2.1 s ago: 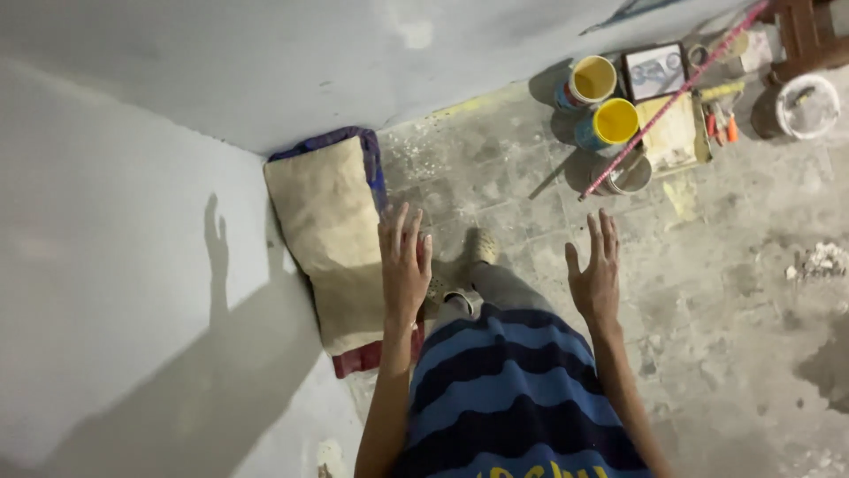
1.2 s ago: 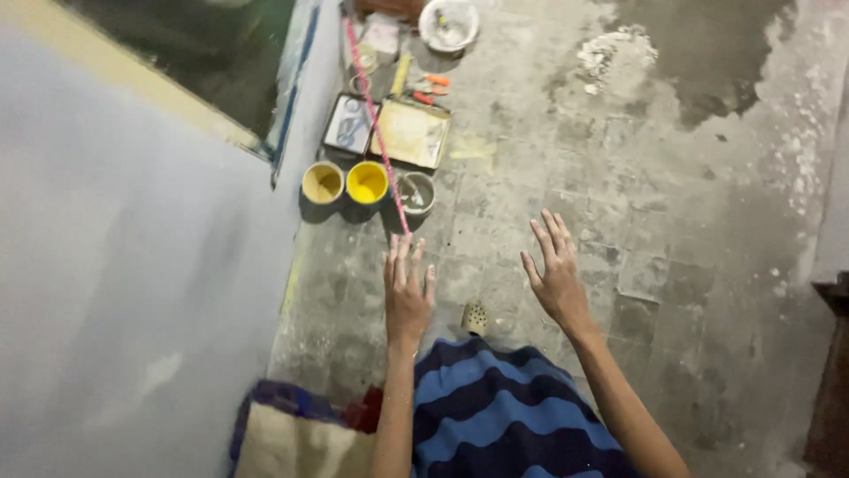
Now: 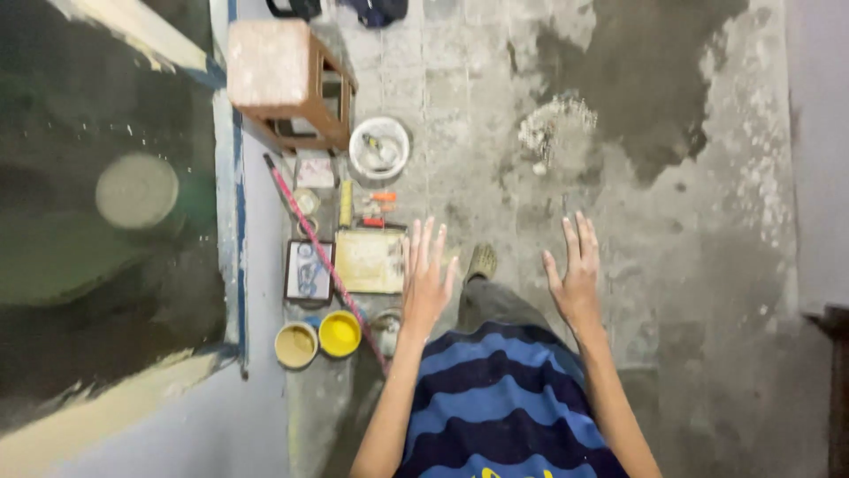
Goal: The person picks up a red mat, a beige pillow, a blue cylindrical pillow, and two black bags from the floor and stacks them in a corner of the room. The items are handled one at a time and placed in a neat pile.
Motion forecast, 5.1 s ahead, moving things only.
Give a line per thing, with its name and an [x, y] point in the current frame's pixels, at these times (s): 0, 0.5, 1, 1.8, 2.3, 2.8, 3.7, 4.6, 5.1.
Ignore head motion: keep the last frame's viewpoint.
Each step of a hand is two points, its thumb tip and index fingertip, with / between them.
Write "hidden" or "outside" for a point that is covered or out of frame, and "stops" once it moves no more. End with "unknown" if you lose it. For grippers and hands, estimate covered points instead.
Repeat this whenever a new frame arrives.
left hand: [454, 261]/[441, 226] [445, 115]/[428, 86] outside outside outside outside outside outside outside
right hand: [547, 254]/[567, 219] [545, 80]/[558, 40] outside outside outside outside outside outside outside

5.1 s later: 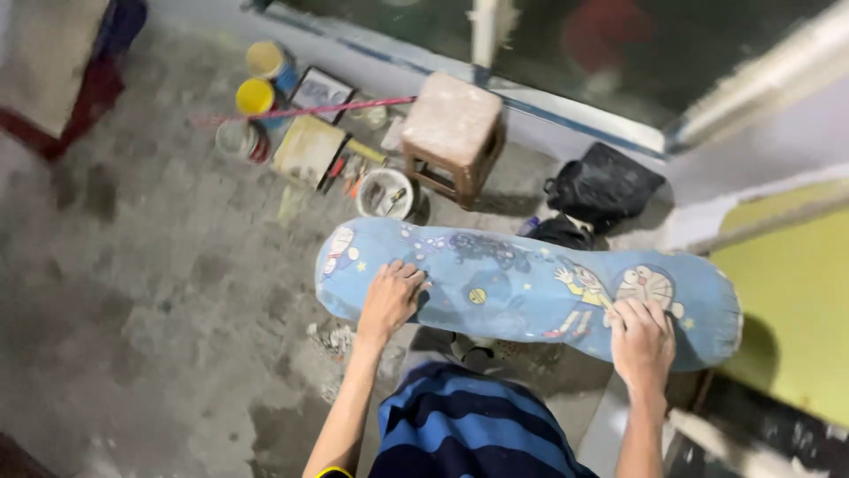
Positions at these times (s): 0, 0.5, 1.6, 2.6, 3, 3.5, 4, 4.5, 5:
blue cylindrical cartoon pillow: [525, 291] [382, 236] [171, 158] [39, 69] [15, 38] [14, 26] [69, 40] [115, 62] [118, 66]
left hand: [428, 287]/[421, 285] [281, 285]/[275, 285] [72, 230]/[73, 237] outside outside outside outside [33, 87]/[35, 86] [3, 65]/[9, 68]
right hand: [612, 315]/[613, 315] [428, 204]/[430, 199] [132, 89]/[127, 83] outside outside outside outside [67, 1]/outside [39, 1]/outside

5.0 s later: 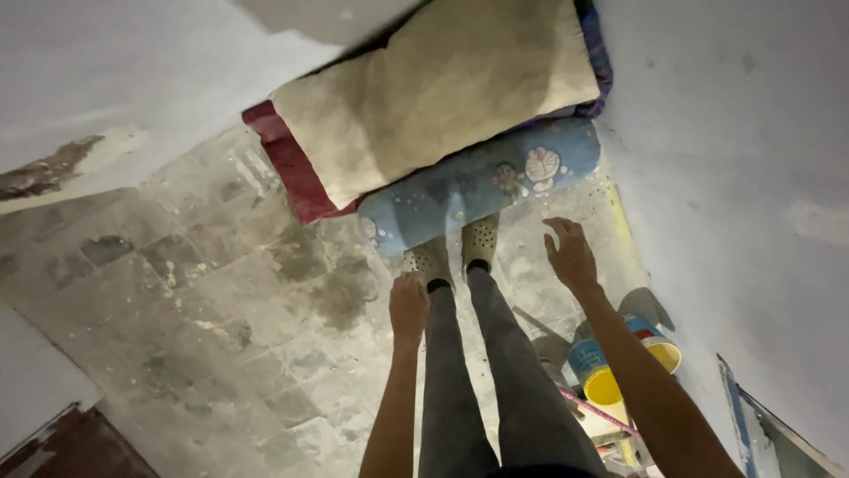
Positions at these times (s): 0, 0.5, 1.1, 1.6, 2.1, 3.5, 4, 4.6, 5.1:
left hand: [419, 282]/[419, 278] [418, 299]/[414, 280] [455, 435]/[444, 386] outside outside outside outside outside outside
right hand: [546, 237]/[546, 220] [544, 261]/[551, 232] [624, 418]/[661, 383] outside outside outside outside outside outside

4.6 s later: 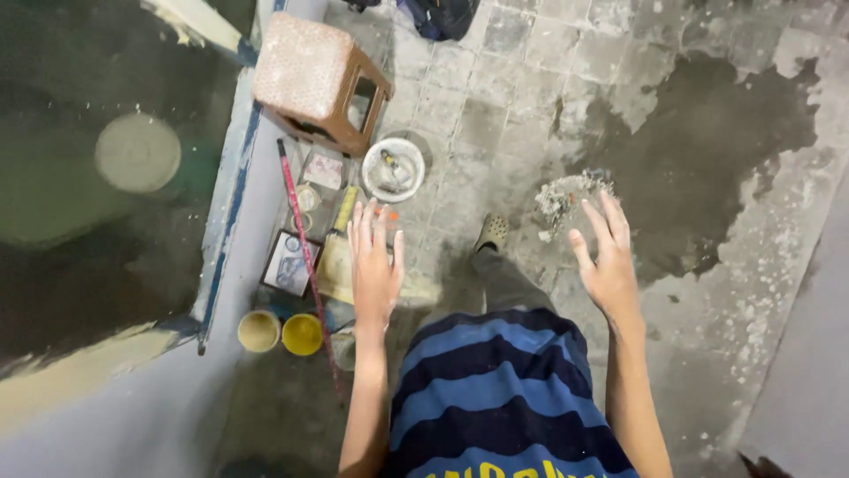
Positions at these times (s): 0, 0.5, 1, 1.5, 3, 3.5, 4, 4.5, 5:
black backpack with orange stripe: [440, 15] [440, 15] [440, 15] [440, 15] [440, 15] [444, 8] [456, 14] outside outside
left hand: [397, 235]/[385, 207] [480, 77]/[466, 47] outside outside outside outside outside outside outside
right hand: [573, 235]/[584, 204] [609, 35]/outside outside outside outside outside outside outside outside

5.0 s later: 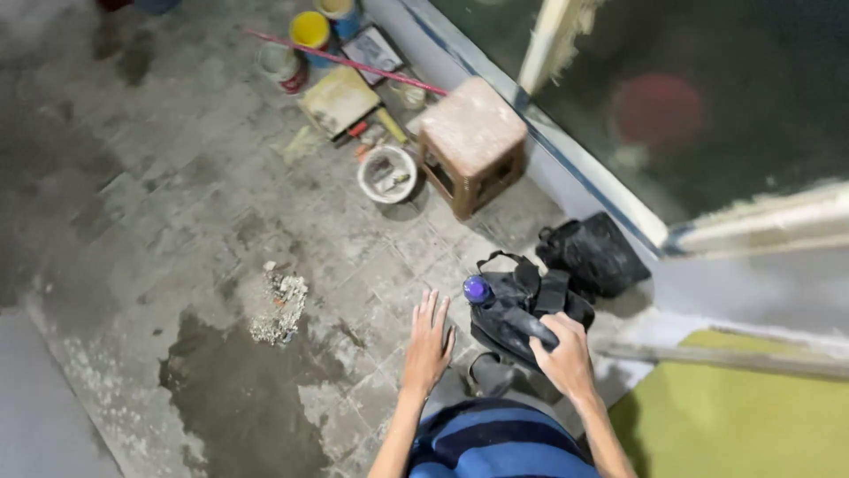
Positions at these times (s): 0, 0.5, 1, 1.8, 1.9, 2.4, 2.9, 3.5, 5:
black backpack with orange stripe: [525, 311] [452, 303] [360, 263] [221, 113] [206, 101] [141, 43] outside outside outside
left hand: [453, 327]/[445, 296] [336, 348]/[313, 319] [240, 293]/[209, 268] [65, 120]/[35, 101] [35, 96]/[6, 76] outside outside outside outside
right hand: [534, 334]/[541, 323] [459, 310]/[467, 299] [320, 244]/[323, 228] [132, 53]/[131, 38] [110, 34]/[110, 18] outside outside outside outside

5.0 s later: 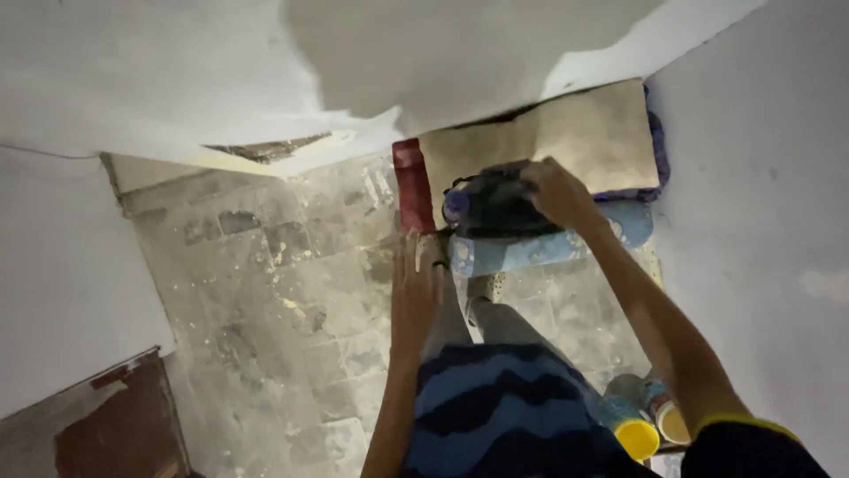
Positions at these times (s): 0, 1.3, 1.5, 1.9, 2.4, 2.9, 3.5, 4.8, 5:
black backpack with orange stripe: [501, 203] [468, 146] [468, 146] [468, 146] [468, 146] hidden hidden hidden hidden
left hand: [440, 264]/[429, 234] [448, 218]/[445, 177] [468, 234]/[473, 194] [515, 332]/[540, 300] outside outside outside outside outside
right hand: [525, 192]/[527, 175] [498, 210]/[523, 172] [516, 237]/[553, 205] [545, 371]/[606, 364] outside outside outside outside outside

